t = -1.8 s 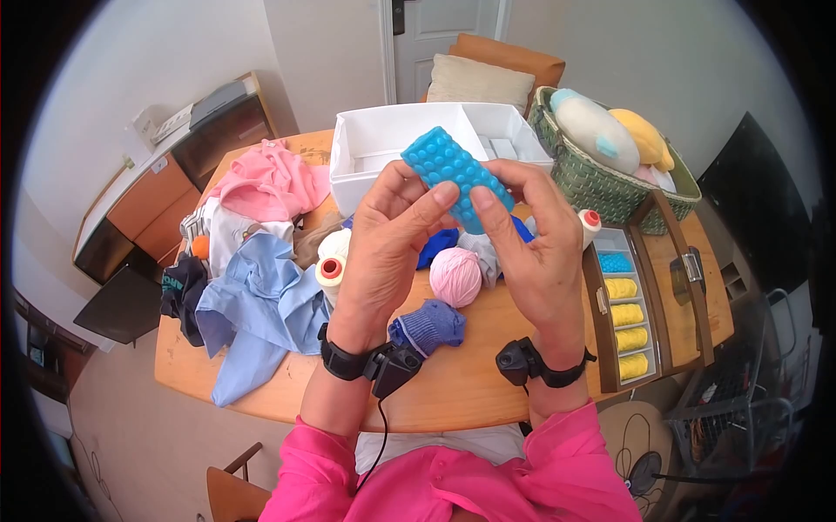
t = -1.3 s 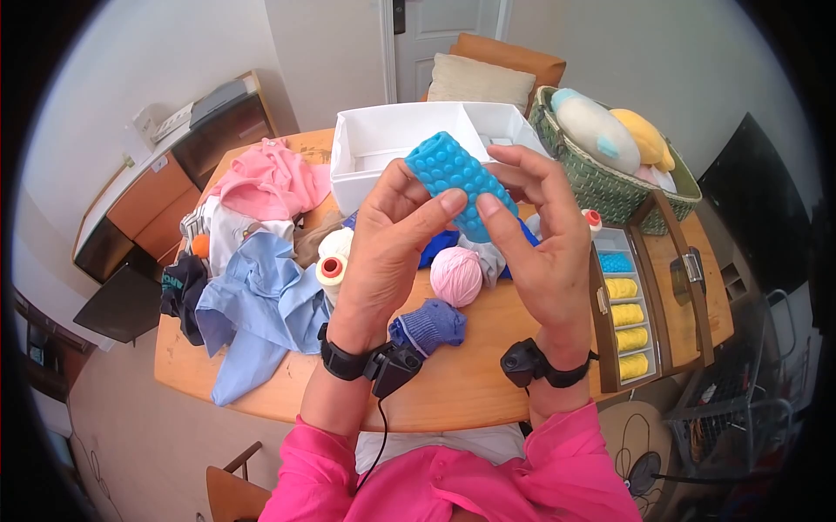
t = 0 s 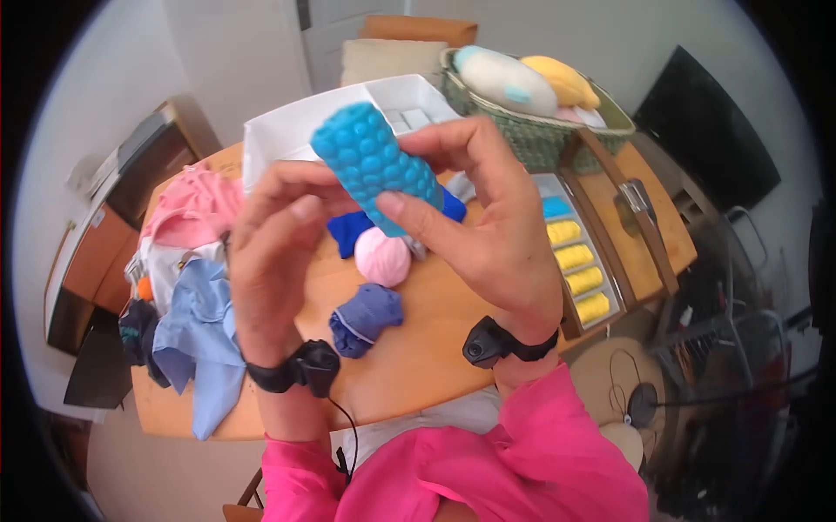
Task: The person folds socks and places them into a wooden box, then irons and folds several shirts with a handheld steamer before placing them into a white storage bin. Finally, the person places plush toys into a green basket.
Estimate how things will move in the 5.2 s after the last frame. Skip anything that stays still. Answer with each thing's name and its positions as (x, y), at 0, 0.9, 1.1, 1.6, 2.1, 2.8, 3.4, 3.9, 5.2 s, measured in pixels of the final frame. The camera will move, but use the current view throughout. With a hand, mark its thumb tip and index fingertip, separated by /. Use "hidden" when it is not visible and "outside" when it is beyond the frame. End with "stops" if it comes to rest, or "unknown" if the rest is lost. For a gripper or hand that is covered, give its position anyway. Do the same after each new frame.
turquoise bumpy roll: (376, 167) (545, 180) (541, 178) (536, 184) (534, 185) (535, 185) (534, 185) (544, 185) (544, 185)
white thread spool with red core: (505, 184) (505, 184) (505, 184) (505, 184) (505, 184) (505, 184) (505, 184) (479, 188) (443, 176)
left hand: (301, 202)/(329, 170) (206, 206)/(261, 178) (220, 200)/(270, 175) (243, 188)/(288, 172) (259, 186)/(299, 172) (265, 185)/(311, 176) (243, 188)/(280, 179) (229, 190)/(265, 183) (581, 212)/(568, 191)
right hand: (392, 206)/(412, 144) (556, 188)/(556, 171) (551, 183)/(549, 168) (544, 186)/(540, 178) (547, 185)/(538, 178) (543, 188)/(549, 181) (534, 192)/(544, 174) (470, 194)/(489, 172) (652, 267)/(656, 255)

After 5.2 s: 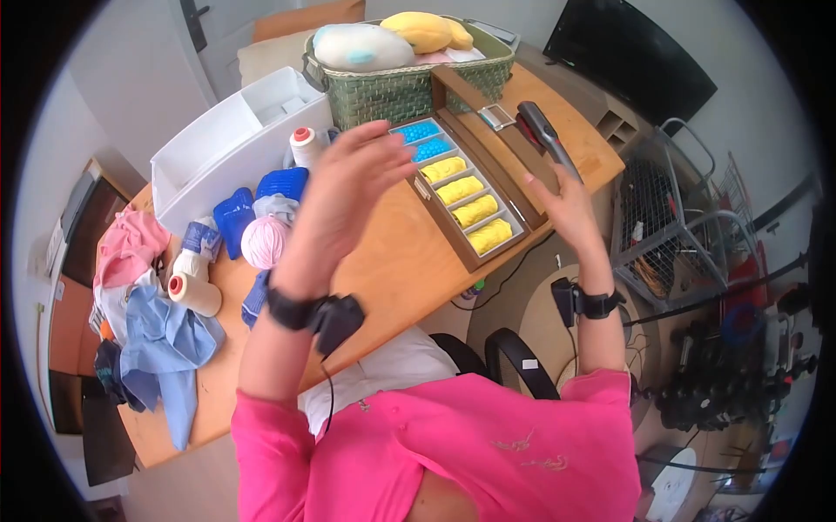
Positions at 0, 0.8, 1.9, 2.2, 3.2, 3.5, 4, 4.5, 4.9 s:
brown wooden box with glass lid: (464, 183) (458, 182) (455, 184) (456, 184) (484, 167) stops
left hand: (385, 141)/(389, 126) (429, 169)/(415, 167) (420, 194)/(408, 168) (417, 191)/(402, 165) (459, 163)/(445, 146) (455, 169)/(447, 151) (216, 297)/(225, 286) (211, 362)/(219, 354) (217, 358)/(225, 353)
right hand: (528, 176)/(540, 165) (469, 236)/(478, 196) (463, 248)/(472, 205) (478, 258)/(510, 209) (521, 225)/(548, 187) (520, 219)/(547, 185) (516, 214)/(550, 183) (332, 181)/(342, 146) (297, 161)/(311, 136)

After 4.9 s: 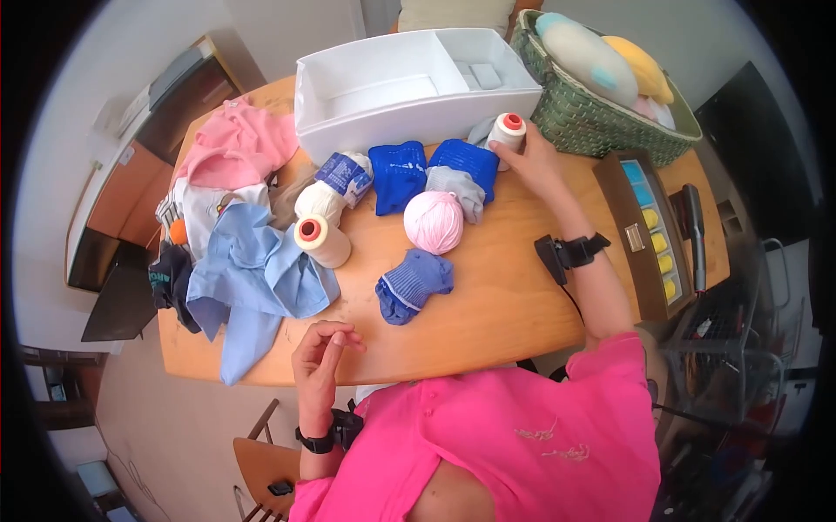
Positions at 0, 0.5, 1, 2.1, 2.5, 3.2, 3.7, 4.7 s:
white thread spool with red core: (506, 140) (573, 159) (584, 161) stops
gray sock with blue logo: (482, 132) (482, 132) (482, 132) (505, 81) (481, 74) (505, 57) hidden hidden
light gray folded sock: (457, 188) (457, 188) (457, 188) (468, 192) (465, 192) (427, 114) (475, 61) (474, 72)
left hand: (340, 332)/(351, 328) (380, 282)/(395, 277) (440, 205)/(436, 193) (452, 200)/(452, 167) (449, 194)/(448, 171) (413, 117)/(421, 111) (423, 127)/(418, 113) (133, 247)/(130, 201)
right hand: (493, 145)/(513, 123) (565, 155)/(587, 152) (554, 186)/(574, 167) (532, 98)/(533, 89) (497, 75)/(502, 75) (468, 97)/(455, 100) (498, 69)/(492, 55) (459, 143)/(465, 120)

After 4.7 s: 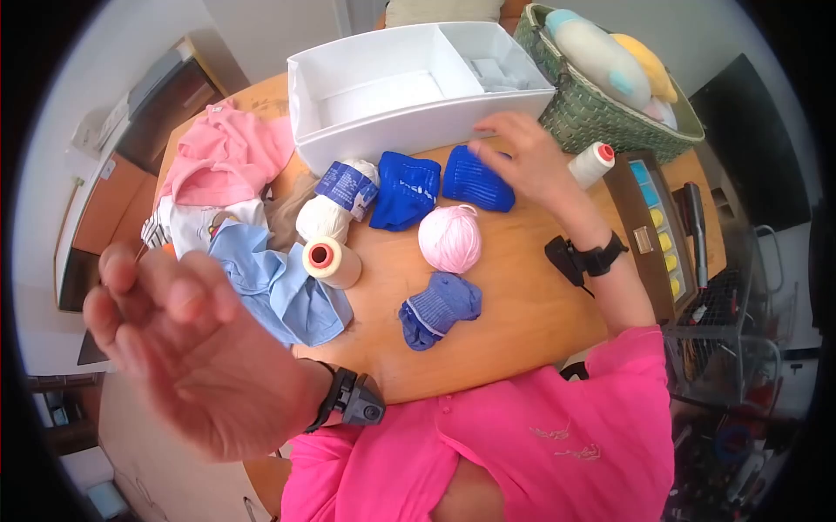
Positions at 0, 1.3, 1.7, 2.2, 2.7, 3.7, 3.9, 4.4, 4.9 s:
royal blue ribbed sock bundle: (477, 179) (483, 61) (486, 66) (490, 76) (474, 74) (484, 80) stops
royal blue sock with white lettering: (405, 189) (405, 189) (405, 189) (405, 189) (405, 189) (389, 197) (398, 186) (535, 59) (508, 71)
left hand: (128, 355)/(107, 292) (114, 342)/(95, 268) (120, 332)/(104, 256) (121, 319)/(108, 251) (133, 304)/(123, 241) (96, 390)/(79, 355) (93, 382)/(78, 348) (108, 347)/(83, 293) (91, 344)/(89, 325)
right hand: (478, 152)/(483, 126) (473, 74)/(514, 59) (480, 78)/(512, 58) (489, 78)/(508, 73) (469, 99)/(485, 64) (405, 219)/(390, 159) (417, 204)/(394, 147) (547, 68)/(527, 27) (529, 75)/(512, 51)

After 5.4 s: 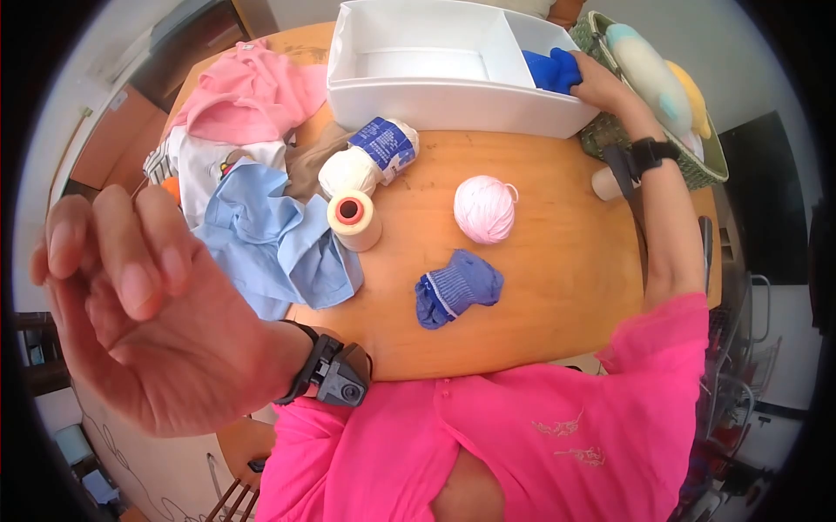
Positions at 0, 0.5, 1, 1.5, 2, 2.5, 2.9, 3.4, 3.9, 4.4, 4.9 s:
cream thread spool with red core: (354, 219) (354, 219) (354, 219) (354, 219) (354, 219) (354, 219) (354, 219) (354, 219) (354, 219) (362, 228) (247, 39)
slate blue striped sock bundle: (457, 288) (448, 295) (540, 41) (534, 40) (535, 51) (534, 52) (542, 43) stops
pink yarn ball: (485, 209) (485, 209) (485, 209) (485, 209) (485, 209) (485, 209) (519, 154) (486, 191) (453, 237) (446, 231) (446, 231)
left hand: (58, 316)/(65, 289) (62, 394)/(53, 368) (54, 364)/(50, 349) (48, 330)/(46, 323) (51, 336)/(44, 323) (56, 386)/(42, 342) unknown
right hand: (576, 85)/(569, 52) (472, 316)/(441, 282) (562, 59)/(566, 17) (539, 46)/(536, 24) (528, 52)/(543, 37) (528, 46)/(543, 26) (517, 183)/(519, 135) (488, 209)/(481, 166) (459, 262)/(449, 209) (617, 191)/(636, 154) (616, 188)/(621, 155)

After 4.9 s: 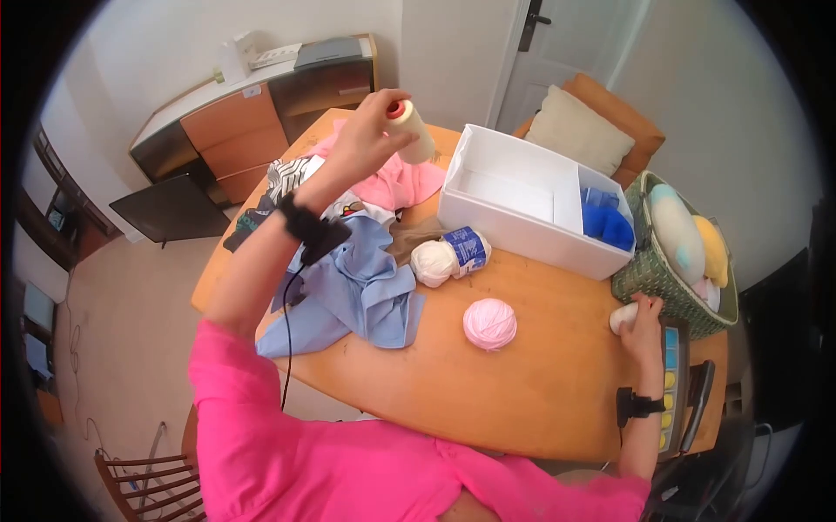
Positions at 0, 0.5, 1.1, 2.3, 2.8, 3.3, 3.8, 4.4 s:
white thread spool with red core: (627, 317) (626, 316) (626, 315) (523, 263) (409, 103) (419, 120) (423, 129) (432, 130)
cream thread spool with red core: (409, 130) (435, 130) (440, 136) stops
white divided storage bin: (534, 202) (534, 202) (534, 202) (534, 202) (537, 190) (539, 180) stops
left hand: (411, 134)/(407, 98) (442, 127)/(437, 109) (448, 134)/(446, 113) (506, 298)/(524, 232) (428, 107)/(409, 99) (435, 123)/(419, 112) (429, 138)/(419, 122) (431, 144)/(423, 137)
right hand: (627, 324)/(637, 297) (627, 325)/(636, 296) (628, 322)/(638, 294) (519, 298)/(539, 234) (569, 235)/(576, 222) (570, 219)/(575, 206) stops

